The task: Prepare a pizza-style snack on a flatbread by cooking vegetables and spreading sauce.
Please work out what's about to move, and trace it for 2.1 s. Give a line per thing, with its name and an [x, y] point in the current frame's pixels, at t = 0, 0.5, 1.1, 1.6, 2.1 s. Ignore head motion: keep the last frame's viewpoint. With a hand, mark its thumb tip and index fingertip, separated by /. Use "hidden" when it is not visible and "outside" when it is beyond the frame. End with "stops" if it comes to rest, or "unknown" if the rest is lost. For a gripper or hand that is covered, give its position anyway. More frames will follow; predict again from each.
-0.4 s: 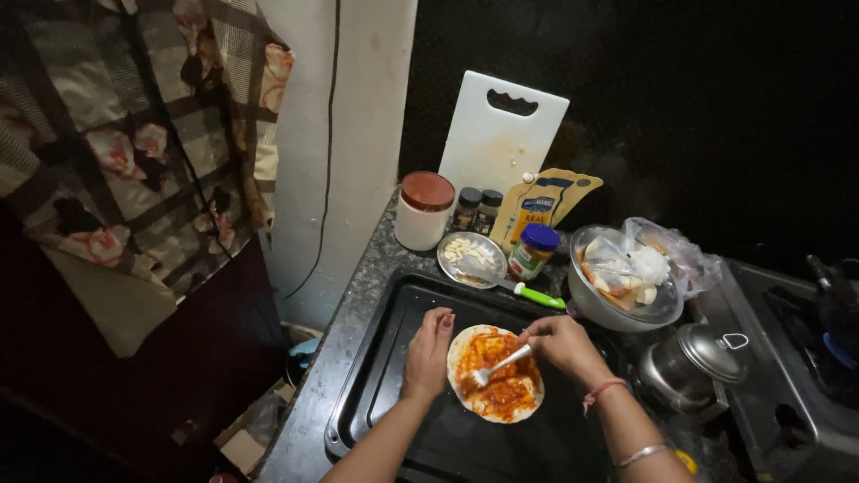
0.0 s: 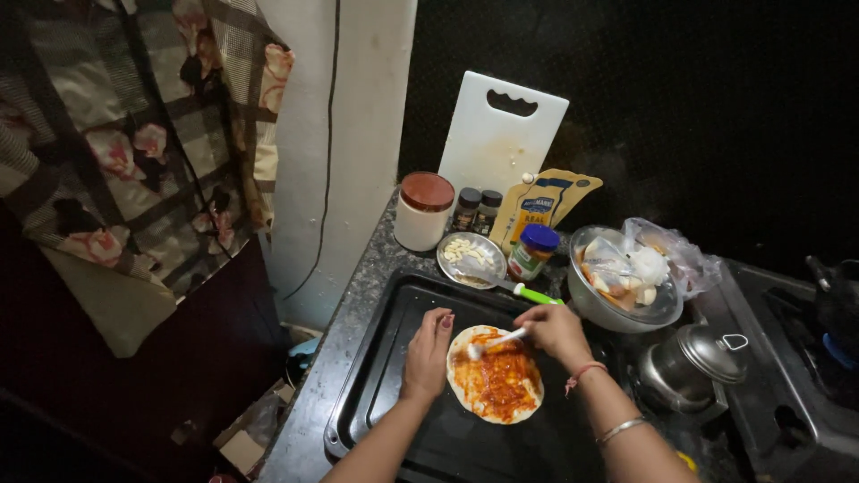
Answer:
metal fork: [495, 342] [513, 344] [520, 341] [500, 320] [471, 305]
left hand: [444, 317]/[446, 312] [443, 317]/[446, 312] [454, 313]/[455, 312] [511, 307]/[509, 301] [475, 290]/[471, 288]
right hand: [526, 326]/[520, 325] [548, 341]/[540, 337] [538, 319]/[534, 310] [519, 297]/[521, 283] [521, 284]/[523, 273]

